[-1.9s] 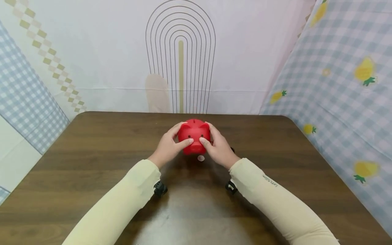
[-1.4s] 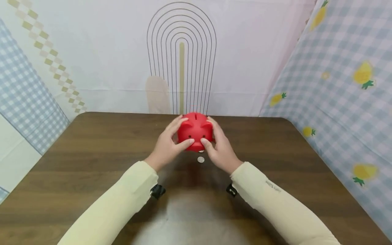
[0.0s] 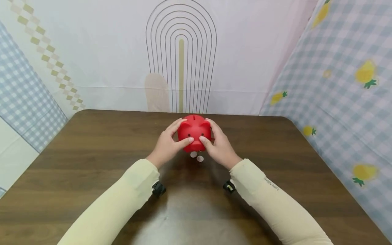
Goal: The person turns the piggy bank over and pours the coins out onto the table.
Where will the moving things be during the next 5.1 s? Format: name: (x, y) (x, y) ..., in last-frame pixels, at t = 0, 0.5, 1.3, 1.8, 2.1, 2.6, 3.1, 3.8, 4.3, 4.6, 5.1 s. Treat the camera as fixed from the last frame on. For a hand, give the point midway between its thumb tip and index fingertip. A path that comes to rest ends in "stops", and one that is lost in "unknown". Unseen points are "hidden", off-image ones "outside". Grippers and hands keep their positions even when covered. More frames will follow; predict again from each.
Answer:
red piggy bank: (194, 133) (196, 132) (195, 131) (194, 133) (193, 140) stops

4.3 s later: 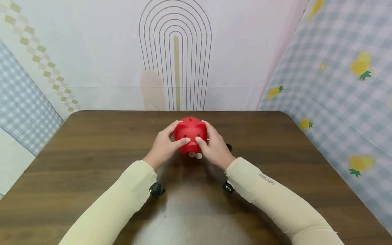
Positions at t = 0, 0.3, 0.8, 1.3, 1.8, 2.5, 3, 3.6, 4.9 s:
red piggy bank: (190, 135) (191, 135) (192, 137) (191, 137) (192, 132) (191, 137) (194, 126) (192, 124) (195, 121)

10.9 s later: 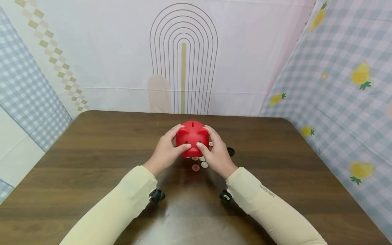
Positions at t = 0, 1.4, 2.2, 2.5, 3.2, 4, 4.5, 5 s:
red piggy bank: (192, 139) (177, 139) (171, 139) (170, 139) stops
left hand: (189, 135) (173, 135) (167, 135) stops
right hand: (200, 135) (185, 135) (180, 134) (179, 134) (178, 135) (177, 137) (176, 138) (184, 135)

